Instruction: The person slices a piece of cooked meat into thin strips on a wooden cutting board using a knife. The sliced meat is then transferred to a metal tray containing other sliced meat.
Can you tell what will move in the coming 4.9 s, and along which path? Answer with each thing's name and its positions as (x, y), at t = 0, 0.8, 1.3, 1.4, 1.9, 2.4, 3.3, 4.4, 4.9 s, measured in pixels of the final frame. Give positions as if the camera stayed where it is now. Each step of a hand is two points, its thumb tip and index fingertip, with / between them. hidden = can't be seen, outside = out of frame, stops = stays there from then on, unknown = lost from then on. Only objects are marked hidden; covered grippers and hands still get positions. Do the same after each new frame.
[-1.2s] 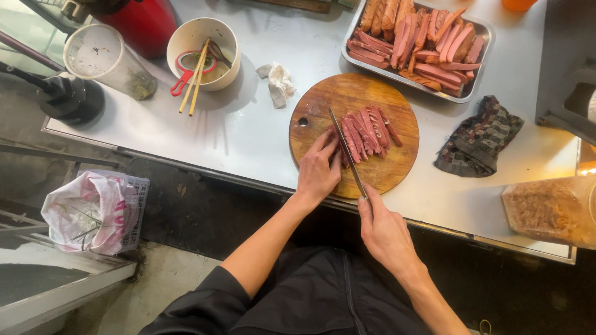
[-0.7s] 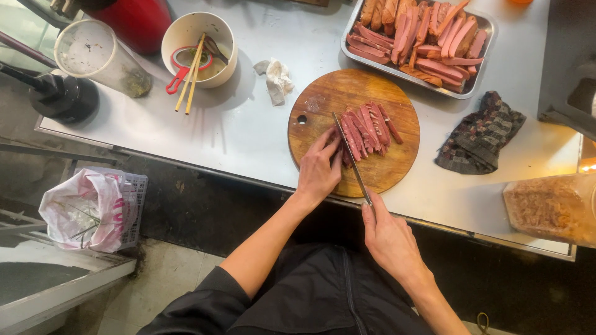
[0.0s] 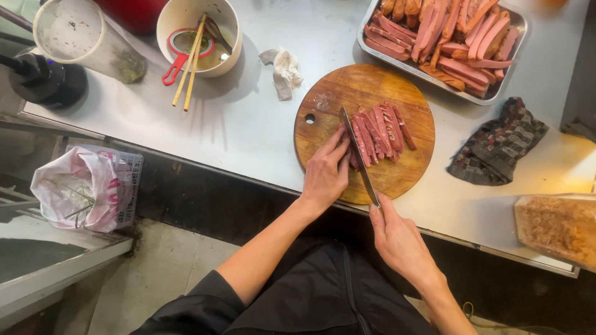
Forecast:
cleaver knife with wooden handle: (366, 177) (375, 195) (372, 184) (368, 184) (365, 185) (366, 187) (366, 182) (369, 186) (369, 186)
left hand: (349, 155)/(352, 133) (351, 167)/(346, 140) (350, 169)/(347, 142) (352, 168)/(348, 143) (353, 167)/(350, 143) (353, 166)/(350, 144) (352, 165)/(351, 142) (357, 162)/(348, 141) (357, 163)/(354, 138)
right hand: (373, 208)/(370, 194) (383, 230)/(380, 212) (376, 217)/(375, 199) (372, 217)/(371, 199) (368, 218)/(368, 198) (370, 219)/(368, 197) (368, 212)/(367, 197) (367, 207)/(373, 193) (369, 213)/(368, 198)

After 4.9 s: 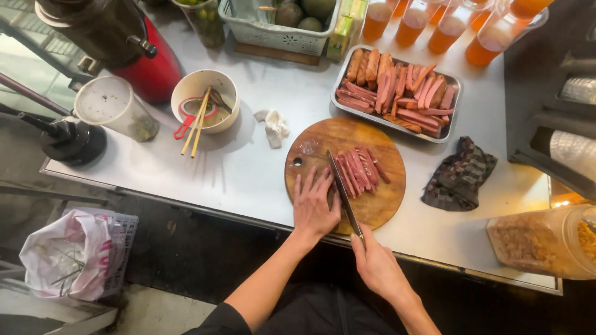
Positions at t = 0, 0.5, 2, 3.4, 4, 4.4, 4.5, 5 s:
cleaver knife with wooden handle: (349, 211) (349, 219) (397, 200) (414, 154) (463, 167) stops
bunch of dark pink cooked meat strips: (357, 171) (355, 173) (361, 168) (372, 80) (368, 76) (368, 76) (369, 76) (373, 93)
metal tray of sliced sausages: (397, 92) (397, 92) (397, 92) (397, 92) (397, 92) (397, 92) (395, 94) (402, 124)
left hand: (337, 193)/(333, 172) (339, 196)/(335, 178) (374, 170)/(344, 146) (390, 86)/(386, 50) (334, 60)/(329, 66) (353, 48)/(348, 66) (354, 46)/(348, 65) (365, 54)/(361, 64)
right hand: (351, 235)/(350, 224) (351, 242)/(351, 228) (407, 227)/(404, 210) (421, 163)/(413, 158) (446, 179)/(462, 168) (459, 121)/(453, 118) (458, 125)/(453, 120) (477, 173)/(470, 173)

